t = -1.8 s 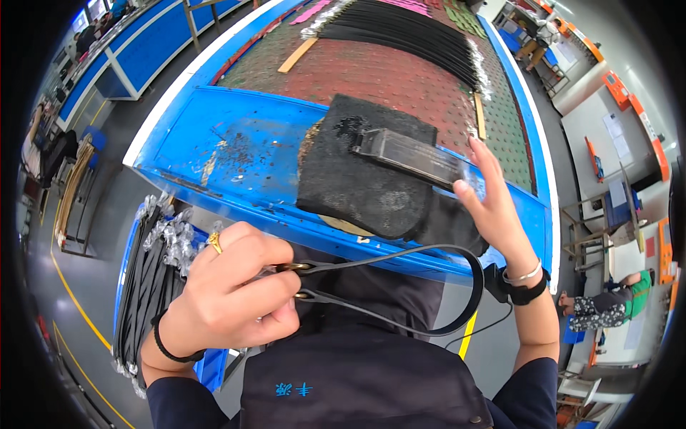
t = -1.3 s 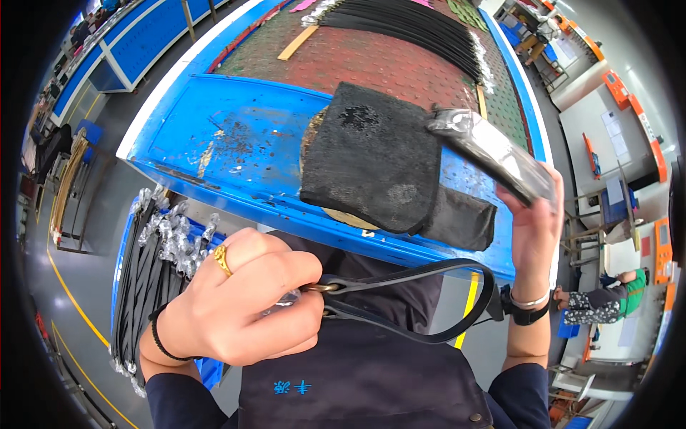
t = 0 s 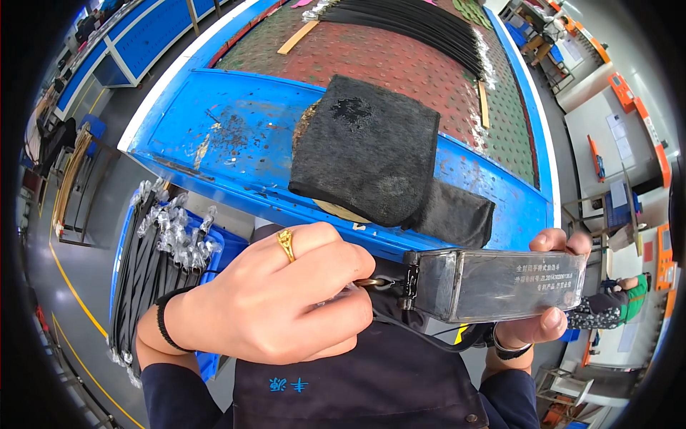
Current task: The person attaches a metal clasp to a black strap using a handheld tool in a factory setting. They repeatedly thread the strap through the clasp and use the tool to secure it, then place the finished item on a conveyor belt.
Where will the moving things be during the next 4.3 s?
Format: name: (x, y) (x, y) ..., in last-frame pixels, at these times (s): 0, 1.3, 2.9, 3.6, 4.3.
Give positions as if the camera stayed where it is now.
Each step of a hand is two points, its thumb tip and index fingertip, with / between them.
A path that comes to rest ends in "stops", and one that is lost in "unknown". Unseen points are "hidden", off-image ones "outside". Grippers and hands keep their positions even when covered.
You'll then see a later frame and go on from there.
black strap with metal clasps: (388, 285) (395, 295) (459, 248) (465, 252) (471, 287)
clear box-shaped edge paint applicator: (495, 285) (495, 284) (398, 117) stops
left hand: (341, 306)/(351, 299) (353, 322)/(347, 307) (355, 298)/(366, 291) (346, 300)/(351, 288) (352, 309)/(363, 296)
right hand: (550, 309)/(569, 234) (566, 300)/(563, 220) (403, 356)/(401, 301) (487, 241)/(479, 227) (480, 295)/(449, 240)

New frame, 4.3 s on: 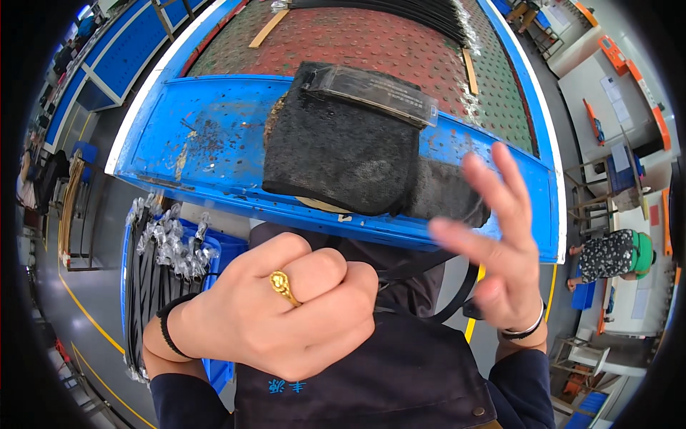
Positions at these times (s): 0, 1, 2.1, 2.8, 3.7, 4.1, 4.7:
black strap with metal clasps: (467, 281) (471, 285) (410, 304) (376, 183) outside outside (492, 127)
clear box-shaped edge paint applicator: (373, 95) (373, 95) (373, 95) (373, 95) (372, 90) (524, 140) (508, 260)
left hand: (338, 311)/(346, 299) (298, 307)/(316, 299) (355, 337)/(343, 321) (247, 248)/(243, 237) (150, 214)/(153, 207) (177, 208)/(174, 185) (335, 270)/(355, 246)
right hand: (476, 292)/(440, 228) (491, 345)/(448, 287) (449, 355)/(415, 296) (459, 217)/(463, 190) (421, 137)/(434, 95) (587, 186)/(571, 142) (571, 287)/(577, 182)

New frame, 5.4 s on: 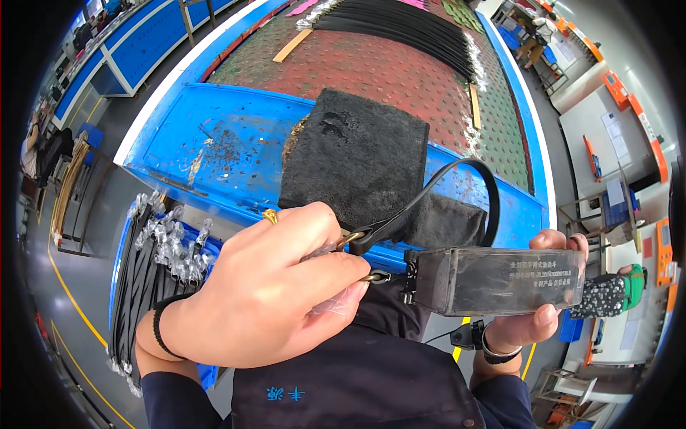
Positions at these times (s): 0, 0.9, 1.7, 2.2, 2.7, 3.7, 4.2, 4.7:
black strap with metal clasps: (480, 166) (522, 161) (496, 157) outside (456, 41) (509, 80) (465, 112) (499, 170)
clear box-shaped edge paint applicator: (496, 281) (532, 283) (597, 236) (408, 147) stops
left hand: (340, 289)/(362, 268) (334, 293)/(369, 276) (311, 270)/(321, 253) (220, 214)/(205, 221) (327, 258)/(317, 250) (346, 279)/(347, 278) (311, 275)/(305, 266) (326, 313)/(325, 299)
right hand: (553, 306)/(572, 225) (586, 297)/(580, 227) (604, 262)/(598, 215) (461, 166)/(467, 140) (439, 276)/(438, 250) (392, 349)/(386, 298) (465, 268)/(464, 248) (428, 329)/(415, 295)

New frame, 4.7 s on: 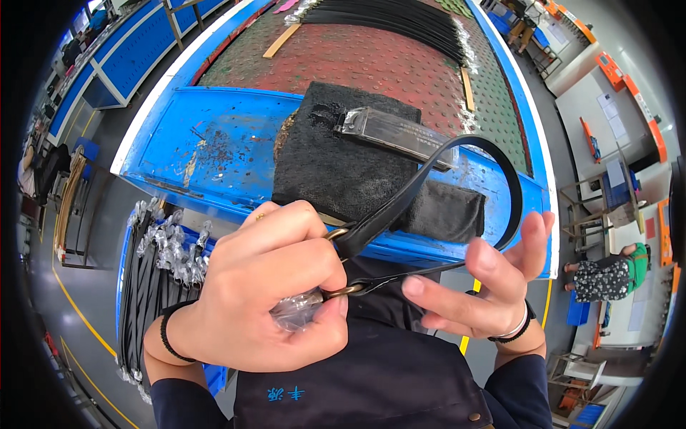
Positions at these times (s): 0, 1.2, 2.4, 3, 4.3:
black strap with metal clasps: (493, 150) (519, 140) (546, 132) (542, 136) hidden
left hand: (322, 306)/(320, 292) (328, 305)/(340, 301) (348, 305)/(357, 303) (345, 299)/(354, 296) (488, 290)/(527, 241)
right hand: (429, 319)/(414, 284) (432, 319)/(420, 266) (447, 348)/(437, 308) (521, 351)/(507, 299) (505, 280)/(517, 248)

